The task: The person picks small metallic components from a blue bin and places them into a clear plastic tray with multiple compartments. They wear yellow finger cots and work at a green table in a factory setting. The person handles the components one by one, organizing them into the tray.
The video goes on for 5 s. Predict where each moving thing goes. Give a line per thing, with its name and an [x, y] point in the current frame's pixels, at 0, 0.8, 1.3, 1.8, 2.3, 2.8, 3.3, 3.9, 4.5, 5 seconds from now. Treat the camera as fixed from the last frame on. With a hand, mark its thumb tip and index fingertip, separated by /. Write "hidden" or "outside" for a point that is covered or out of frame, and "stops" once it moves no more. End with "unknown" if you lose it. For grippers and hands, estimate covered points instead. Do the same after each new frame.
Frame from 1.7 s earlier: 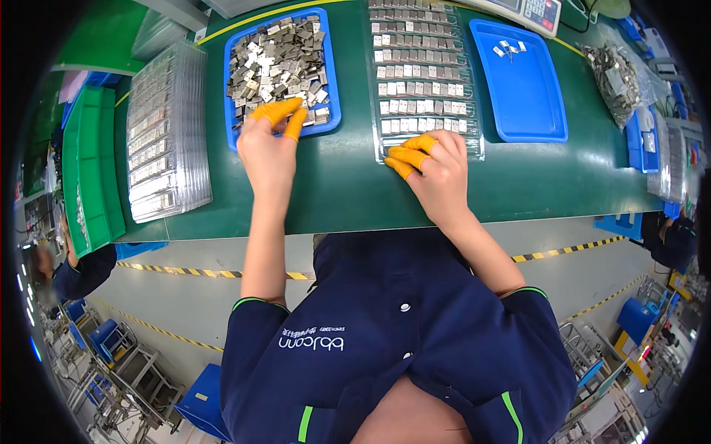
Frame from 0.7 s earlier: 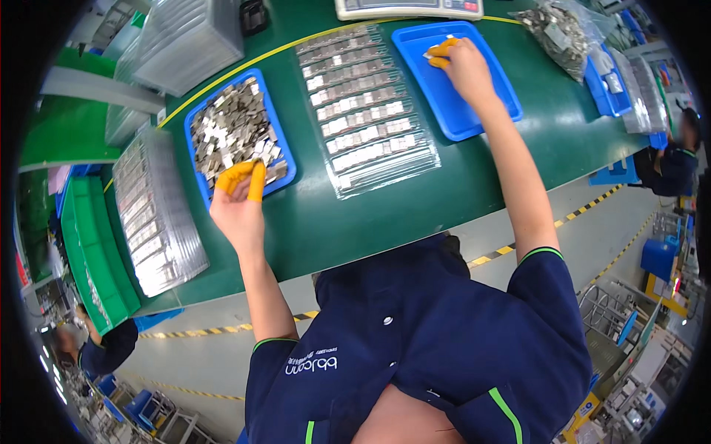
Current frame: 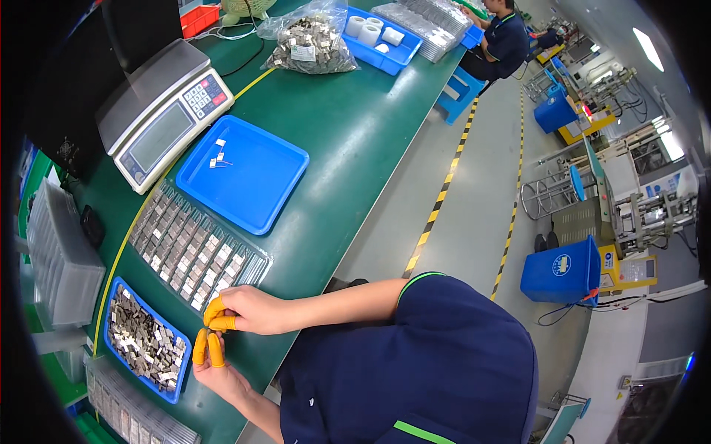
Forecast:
silver metal connector shell: [208, 330] [220, 321] [242, 327] [231, 320] [227, 314] stops
silver metal connector shell: hidden hidden hidden hidden hidden hidden [170, 358] [212, 303] [213, 305] [220, 305]
white plastic insert with wires: [209, 232] [216, 324] [237, 333] hidden hidden hidden hidden hidden hidden hidden
white plastic insert with wires: [212, 163] [212, 163] [212, 163] [212, 163] [212, 163] [212, 163] [212, 220] [222, 301] [220, 298] [228, 298]
left hand: [212, 339]/[201, 330] [221, 330]/[212, 322] [235, 334]/[223, 329] [228, 335]/[219, 324] [181, 361]/[168, 360] [191, 359]/[178, 354] [172, 365]/[164, 362] [218, 322]/[209, 308] [208, 321]/[203, 306] [219, 319]/[212, 307]
right hand: [218, 326]/[214, 320] [226, 316]/[216, 310] [247, 329]/[234, 323] [243, 319]/[233, 314] [240, 314]/[234, 307] [241, 165]/[240, 151] [218, 151]/[218, 142] [224, 302]/[211, 289] [225, 299]/[214, 287] [234, 300]/[223, 288]

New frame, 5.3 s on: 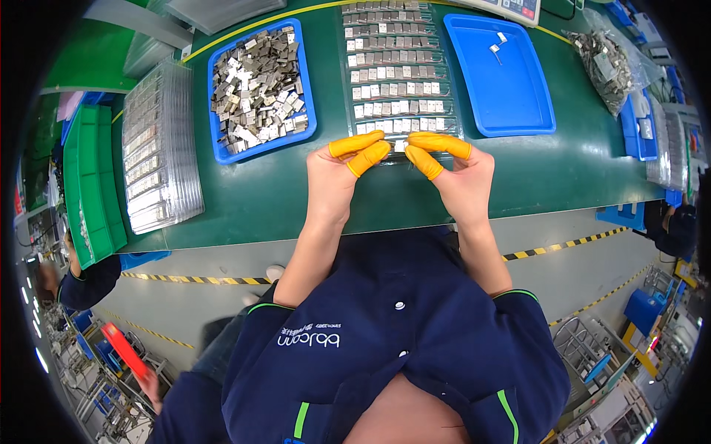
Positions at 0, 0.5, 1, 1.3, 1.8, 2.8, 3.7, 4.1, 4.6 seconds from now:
silver metal connector shell: [388, 142] [399, 171] [385, 146] stops
silver metal connector shell: hidden hidden hidden hidden [291, 122] [346, 131] [378, 162] [388, 168] [394, 146]
white plastic insert with wires: [494, 48] [494, 48] [494, 48] [494, 48] [494, 48] [393, 118] [384, 164] hidden hidden
left hand: [380, 150]/[377, 133] [386, 174]/[392, 161] [303, 149]/[294, 135] [282, 136]/[273, 124] [285, 131]/[276, 120] [336, 142]/[333, 126] [368, 174]/[368, 162] [381, 179]/[383, 166] [277, 131]/[267, 121]
right hand: [414, 154]/[415, 136] [402, 182]/[401, 163] [398, 156]/[401, 149] [395, 157]/[399, 148] [499, 87]/[505, 78] [411, 121]/[410, 102] [393, 170]/[386, 156] [394, 178]/[390, 167] [407, 159]/[410, 151]

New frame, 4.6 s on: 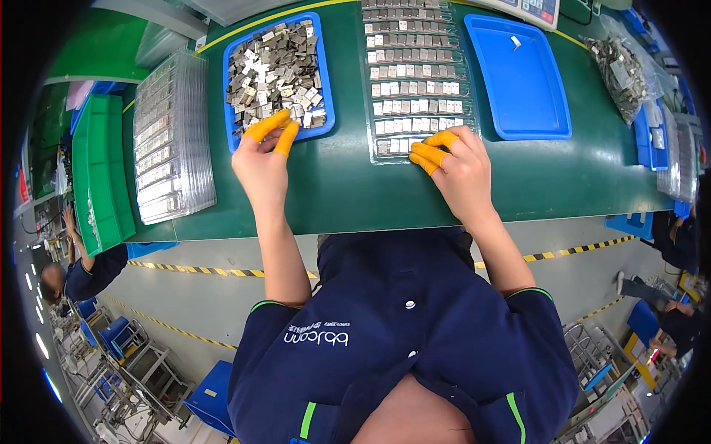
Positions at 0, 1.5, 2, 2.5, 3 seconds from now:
silver metal connector shell: hidden [337, 116] [364, 128] [390, 162] [433, 143]
white plastic insert with wires: [515, 41] [388, 109] [373, 133] [390, 169] hidden
left hand: [295, 125]/[284, 114] [326, 120]/[323, 105] [352, 136]/[350, 120] [373, 162]/[378, 146] [397, 166]/[392, 139]
right hand: [425, 158]/[428, 150] [407, 113]/[408, 95] [392, 138]/[389, 118] [396, 167]/[391, 150] [441, 147]/[445, 137]

